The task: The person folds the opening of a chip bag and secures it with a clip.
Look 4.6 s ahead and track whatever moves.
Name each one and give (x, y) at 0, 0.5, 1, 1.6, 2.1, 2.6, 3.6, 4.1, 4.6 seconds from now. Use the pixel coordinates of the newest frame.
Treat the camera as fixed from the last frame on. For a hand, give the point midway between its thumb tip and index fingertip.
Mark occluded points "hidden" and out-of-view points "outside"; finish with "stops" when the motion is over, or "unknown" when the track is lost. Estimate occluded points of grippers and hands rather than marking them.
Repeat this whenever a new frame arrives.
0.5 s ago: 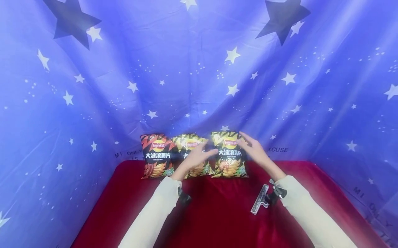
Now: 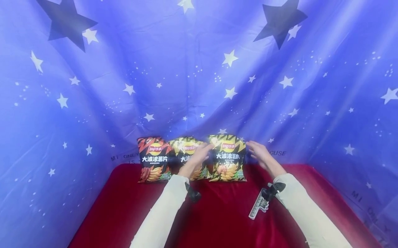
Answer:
yellow and black chip bag: (226, 158) (227, 158) (227, 158) (227, 159) (224, 157) (210, 172) (200, 183) stops
left hand: (215, 145) (219, 147) (218, 147) (219, 147) (214, 144) (198, 158) (187, 171) (188, 157) (213, 160)
right hand: (254, 142) (250, 152) (251, 153) (252, 152) (250, 148) (234, 162) (225, 173) stops

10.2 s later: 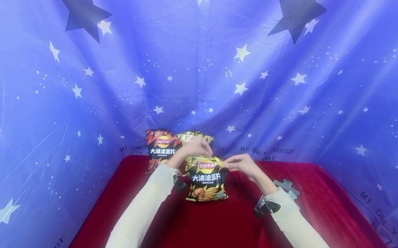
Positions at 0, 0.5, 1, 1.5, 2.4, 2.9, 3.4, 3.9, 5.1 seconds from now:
right hand: (229, 165) (230, 165) (229, 165) (230, 165) (231, 163) (229, 162) (230, 162) (245, 160) (278, 192)

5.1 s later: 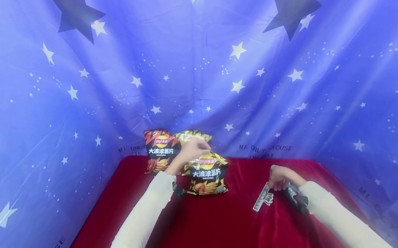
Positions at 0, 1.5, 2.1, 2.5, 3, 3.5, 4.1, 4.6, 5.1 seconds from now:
silver metal clip: (263, 197) (254, 192) (254, 193) (251, 190) (250, 184) (251, 170) (243, 158) (237, 157) (231, 157)
right hand: (276, 189) (263, 186) (264, 189) (260, 187) (260, 179) (258, 165) (253, 152) (248, 150) (241, 151)

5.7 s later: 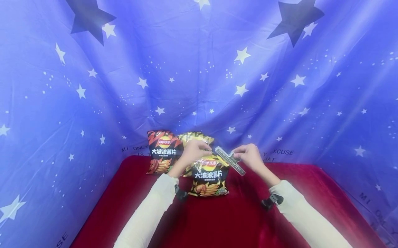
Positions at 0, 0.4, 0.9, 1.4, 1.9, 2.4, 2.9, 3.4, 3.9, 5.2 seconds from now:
silver metal clip: (231, 160) (229, 160) (227, 160) (225, 159) stops
right hand: (239, 155) (237, 155) (236, 154) (233, 153) (232, 154) (231, 154) (230, 154) (230, 154) (230, 154) (232, 166)

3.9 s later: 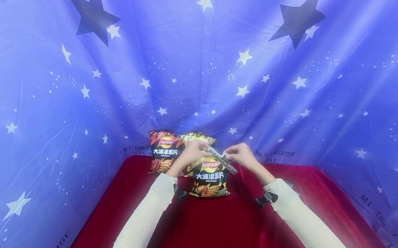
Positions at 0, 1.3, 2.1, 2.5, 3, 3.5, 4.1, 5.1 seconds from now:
yellow and black chip bag: (210, 176) (211, 176) (210, 175) (211, 175) (211, 174) (211, 173) (226, 157) (244, 153)
silver metal clip: (223, 159) (224, 159) (224, 159) (222, 158) (224, 159) (225, 158) (239, 141) (257, 140)
left hand: (217, 154) (220, 153) (219, 153) (212, 155) (200, 160) (202, 167) (216, 152) (237, 147)
right hand: (231, 155) (233, 166) (234, 166) (235, 170) (236, 173) (236, 172) (250, 156) (267, 152)

